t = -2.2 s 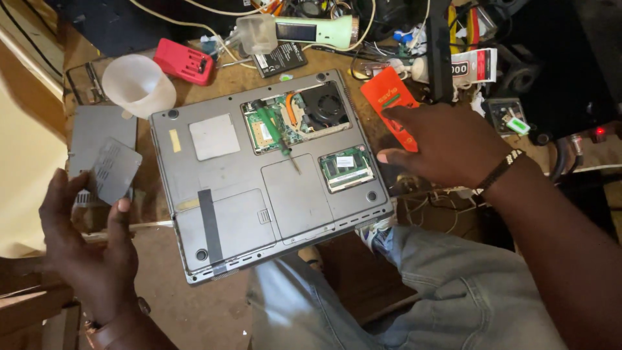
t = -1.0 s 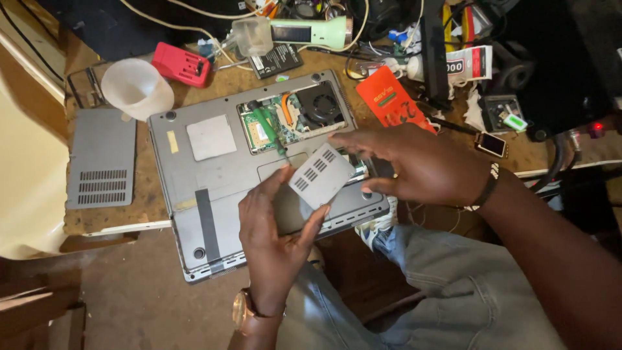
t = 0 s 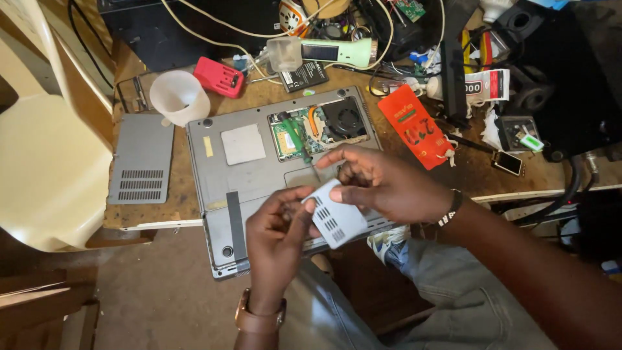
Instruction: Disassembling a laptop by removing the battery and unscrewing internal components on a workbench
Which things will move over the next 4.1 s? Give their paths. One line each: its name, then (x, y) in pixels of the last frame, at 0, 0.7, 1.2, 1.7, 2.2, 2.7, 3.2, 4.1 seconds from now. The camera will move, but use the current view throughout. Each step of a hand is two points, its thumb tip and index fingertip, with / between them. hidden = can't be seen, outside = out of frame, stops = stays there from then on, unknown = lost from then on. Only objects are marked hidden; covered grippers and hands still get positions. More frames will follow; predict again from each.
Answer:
small grey vented cover panel: (335, 213) (363, 172) (365, 180) stops
left hand: (310, 205)/(311, 190) (316, 207)/(315, 188) (318, 207)/(319, 194) (316, 207)/(320, 196) (362, 225)/(363, 187) (362, 224)/(363, 187) (361, 225)/(362, 187) (366, 224)/(360, 193)
right hand: (333, 194)/(316, 171) (377, 156)/(366, 155) (375, 164)/(367, 165) (375, 166)/(371, 166) (374, 174)/(375, 157) (376, 178)/(374, 153) (378, 156)/(381, 156) (358, 162)/(383, 156)

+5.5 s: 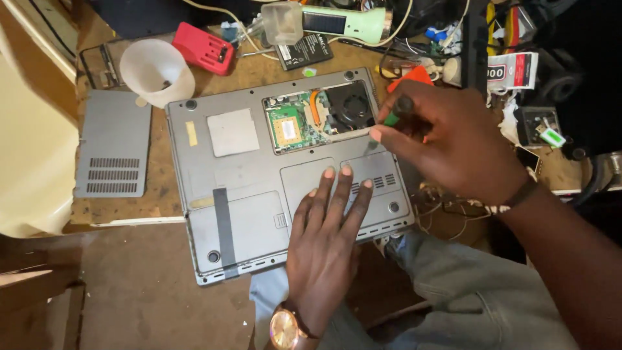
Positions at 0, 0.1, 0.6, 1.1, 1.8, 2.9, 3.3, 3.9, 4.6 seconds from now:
green-handled screwdriver: (388, 122) (386, 124) (377, 123) (380, 136) hidden (372, 138) (371, 143) stops
left hand: (348, 240)/(368, 184) (348, 237)/(368, 182) (349, 231)/(369, 179) (352, 228)/(370, 177) (353, 225)/(369, 182) stops
right hand: (372, 131)/(383, 129) (373, 134)/(376, 130) (365, 131)/(368, 130) (361, 150)/(374, 139) (347, 144)/(364, 137) (367, 148)/(355, 127) (362, 155)/(348, 137) (355, 137)/(363, 132) (355, 155)/(335, 119)

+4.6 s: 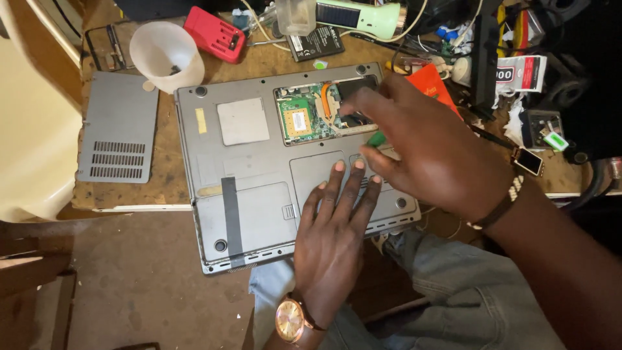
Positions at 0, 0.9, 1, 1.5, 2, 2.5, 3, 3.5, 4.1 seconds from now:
green-handled screwdriver: (376, 140) (377, 134) (378, 135) (378, 135) (379, 136) (381, 130) (385, 133) (377, 131) (387, 123)
right hand: (362, 151)/(344, 114) (372, 143)/(367, 132) (374, 144)/(376, 139) (369, 137)/(373, 133) (377, 146)/(364, 140) (372, 136)/(376, 134) (380, 146)/(373, 139) (370, 143)/(369, 134) (361, 130)/(377, 130)

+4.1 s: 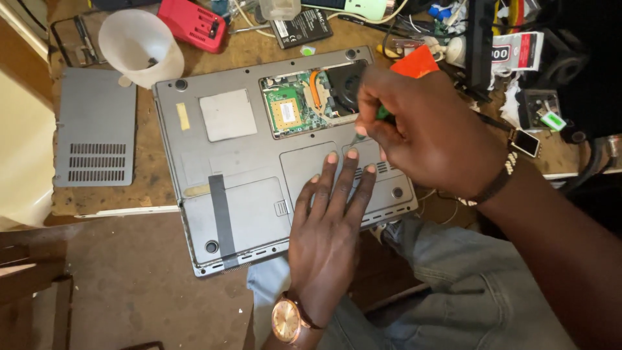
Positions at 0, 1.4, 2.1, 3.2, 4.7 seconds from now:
green-handled screwdriver: (381, 115) (437, 108) (432, 111) (430, 112) (436, 116)
left hand: (351, 214)/(371, 167) (347, 227)/(374, 167) (346, 224)/(374, 169) (348, 223)/(374, 169) (386, 212)/(397, 155)
right hand: (354, 123)/(371, 123) (410, 118)/(410, 84) (401, 120)/(414, 113) (397, 116)/(406, 113) (411, 120)/(401, 107)

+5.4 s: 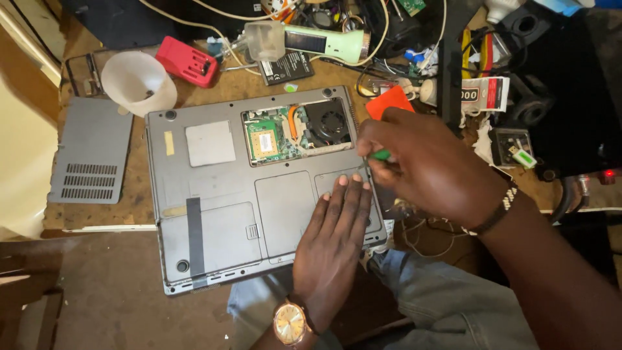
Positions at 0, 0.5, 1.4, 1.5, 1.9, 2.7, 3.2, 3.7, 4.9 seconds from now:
left hand: (355, 235)/(367, 186) (357, 234)/(368, 188) (354, 234)/(367, 187) (357, 236)/(368, 188) (353, 234)/(368, 188) outside outside unknown
right hand: (375, 166)/(365, 157) (379, 162)/(371, 153) (373, 153)/(389, 152) (374, 154)/(392, 157) (376, 154)/(389, 158) (375, 165)/(360, 154) (373, 160)/(358, 148) (371, 164)/(349, 153) (371, 161)/(359, 146)

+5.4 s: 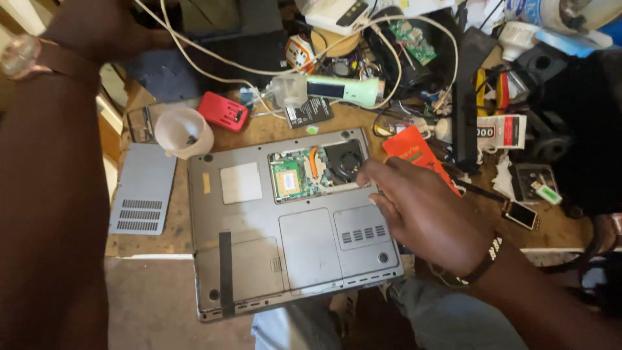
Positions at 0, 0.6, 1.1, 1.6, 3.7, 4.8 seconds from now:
green-handled screwdriver: hidden hidden (379, 192) (391, 198) hidden hidden
grey laptop: (289, 219) (289, 219) (289, 219) (289, 219) (289, 219) (301, 265)
left hand: (176, 42)/(166, 9) (176, 50)/(154, 13) (313, 241)/(295, 190) (373, 270)/(373, 236) unknown
right hand: (380, 199)/(361, 184) (371, 201)/(354, 185) (371, 202)/(353, 181) (400, 209)/(375, 195) (388, 153)/(381, 136) (408, 216)/(404, 220)

